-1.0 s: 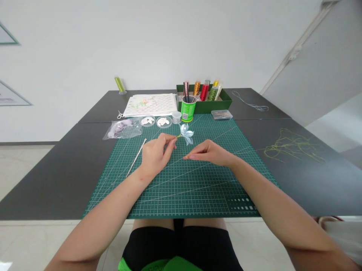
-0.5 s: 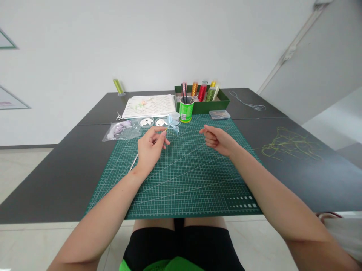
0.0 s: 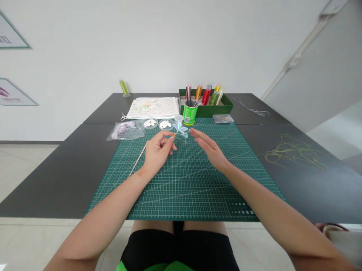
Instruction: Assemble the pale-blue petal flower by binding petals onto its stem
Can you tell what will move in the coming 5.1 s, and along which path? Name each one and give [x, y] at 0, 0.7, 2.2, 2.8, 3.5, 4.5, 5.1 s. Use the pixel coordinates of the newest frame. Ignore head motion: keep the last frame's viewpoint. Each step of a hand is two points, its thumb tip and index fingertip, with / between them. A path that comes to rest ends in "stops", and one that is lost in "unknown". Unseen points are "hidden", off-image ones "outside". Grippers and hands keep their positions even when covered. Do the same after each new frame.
pale-blue flower with green stem: [180, 129] [198, 155] [173, 124] [174, 135] [202, 169] [182, 149] [175, 139]
thin green binding thread: [187, 138] [194, 150] [180, 145] [186, 149] [202, 148] [176, 162] [191, 166]
left hand: [174, 137]/[175, 137] [189, 159]/[189, 160] [166, 133]/[165, 134] [167, 138]/[168, 136] [192, 169]/[190, 169] [169, 153]/[174, 149] [168, 144]/[170, 144]
right hand: [197, 139]/[191, 130] [205, 141]/[195, 147] [189, 155]/[187, 160] [199, 151]/[195, 158] [214, 134]/[204, 134] [184, 174]/[176, 168] [202, 198]/[200, 188]

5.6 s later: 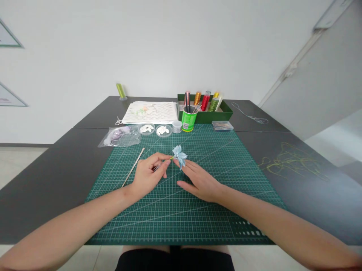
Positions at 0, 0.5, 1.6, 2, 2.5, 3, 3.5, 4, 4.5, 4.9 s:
pale-blue flower with green stem: [179, 156] [179, 155] [197, 195] [190, 176] [175, 151] [183, 167] [197, 199] [189, 178] [172, 148] [177, 157]
thin green binding thread: [174, 167] [176, 174] [188, 177] [181, 175] [173, 175] [176, 192] [189, 173] [180, 174] [171, 174] [174, 185]
left hand: [169, 161]/[171, 160] [169, 161]/[171, 159] [183, 193]/[185, 193] [174, 179]/[176, 178] [166, 157]/[166, 158] [173, 169]/[175, 168] [182, 197]/[188, 195] [173, 182]/[176, 180] [165, 155]/[164, 156] [169, 160]/[168, 162]
right hand: [178, 183]/[171, 166] [176, 189]/[168, 191] [192, 164]/[181, 162] [185, 176]/[180, 177] [182, 198]/[172, 191] [185, 223]/[171, 210] [197, 160]/[184, 155] [186, 173]/[180, 172] [183, 202]/[172, 193] [187, 212]/[173, 206]

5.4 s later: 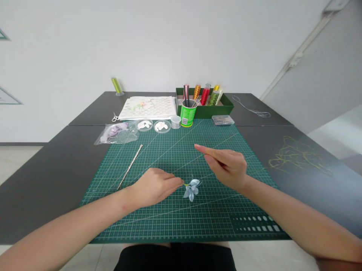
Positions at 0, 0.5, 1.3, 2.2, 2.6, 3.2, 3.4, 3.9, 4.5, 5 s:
pale-blue flower with green stem: [191, 189] [201, 205] [179, 155] [182, 165] [190, 182] [190, 176] [182, 160] [165, 140] [153, 129] [142, 124]
thin green binding thread: [192, 164] [189, 173] [173, 172] [177, 177] [183, 167] [180, 169] [175, 169] [171, 153] [175, 151] [194, 131]
left hand: [180, 186]/[181, 185] [185, 199]/[187, 199] [165, 160]/[167, 162] [172, 167]/[172, 168] [177, 181]/[182, 181] [173, 178]/[177, 179] [167, 166]/[170, 166] [160, 149]/[161, 151] [150, 139]/[150, 139] [142, 135]/[143, 136]
right hand: [206, 155]/[192, 147] [193, 159]/[183, 151] [186, 184]/[172, 180] [190, 187]/[174, 183] [198, 162]/[181, 156] [190, 168]/[178, 165] [187, 176]/[178, 179] [187, 185]/[173, 160] [202, 165]/[192, 160] [233, 122]/[230, 133]

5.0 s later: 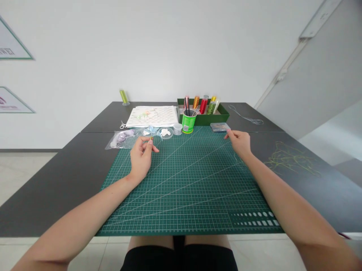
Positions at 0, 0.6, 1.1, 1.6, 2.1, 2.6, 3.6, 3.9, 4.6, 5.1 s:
pale-blue flower with green stem: [152, 132] [161, 136] [173, 146] [175, 149] [185, 166] [192, 180] [188, 145] [193, 153] [199, 163] [204, 165]
thin green binding thread: [195, 137] [227, 135] [230, 152] [172, 159] [181, 164] [185, 170] [185, 151] [189, 153] [195, 156] [197, 155]
left hand: [152, 141]/[152, 141] [158, 145]/[158, 145] [169, 154]/[169, 155] [170, 155]/[170, 157] [176, 167]/[175, 169] [181, 180]/[181, 182] [180, 148]/[177, 150] [185, 154]/[182, 156] [193, 163]/[187, 164] [195, 166]/[192, 165]
right hand: [228, 129]/[227, 139] [251, 131]/[249, 130] [172, 161]/[166, 155] [177, 166]/[172, 166] [188, 165]/[182, 165] [185, 162]/[184, 164] [191, 156]/[188, 155] [194, 155]/[190, 154] [196, 152]/[195, 154] [198, 149]/[198, 151]

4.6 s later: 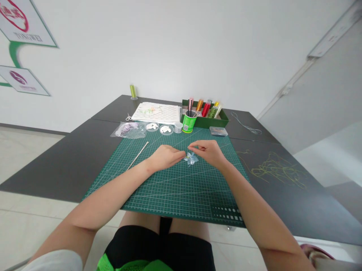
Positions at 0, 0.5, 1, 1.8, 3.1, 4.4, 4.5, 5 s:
pale-blue flower with green stem: [191, 158] [194, 159] [195, 157] [185, 154] [184, 137] [198, 158] [198, 156] [184, 134]
thin green binding thread: [187, 151] [190, 151] [188, 153] [183, 149] [178, 148] [191, 150] [190, 151] [180, 144]
left hand: [185, 157]/[180, 158] [186, 159]/[184, 159] [186, 157]/[185, 156] [181, 153]/[179, 152] [174, 142]/[174, 141] [186, 159]/[184, 157] [185, 157]/[184, 155] [174, 140]/[174, 138]
right hand: [189, 148]/[188, 150] [191, 145]/[191, 147] [187, 150]/[187, 152] [186, 151]/[184, 151] [178, 156]/[177, 157] [192, 143]/[191, 145] [191, 144]/[190, 146] [182, 151]/[180, 154]

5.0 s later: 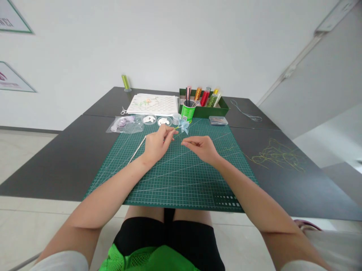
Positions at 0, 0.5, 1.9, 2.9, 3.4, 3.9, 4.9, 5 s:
pale-blue flower with green stem: [183, 125] [188, 134] [179, 123] [197, 155] [198, 147] [179, 125] [196, 154] [197, 155]
thin green binding thread: [180, 136] [183, 140] [180, 135] [190, 144] [188, 144] [179, 138] [192, 142] [192, 142]
left hand: [174, 132]/[173, 131] [178, 138]/[178, 138] [172, 132]/[171, 133] [185, 154]/[186, 157] [187, 149]/[185, 151] [171, 130]/[171, 133] [186, 152]/[185, 154] [187, 153]/[186, 156]
right hand: [183, 143]/[181, 146] [186, 146]/[182, 146] [188, 141]/[186, 142] [192, 133]/[191, 135] [187, 141]/[189, 143] [183, 145]/[183, 146] [195, 132]/[194, 135] [195, 132]/[194, 134]

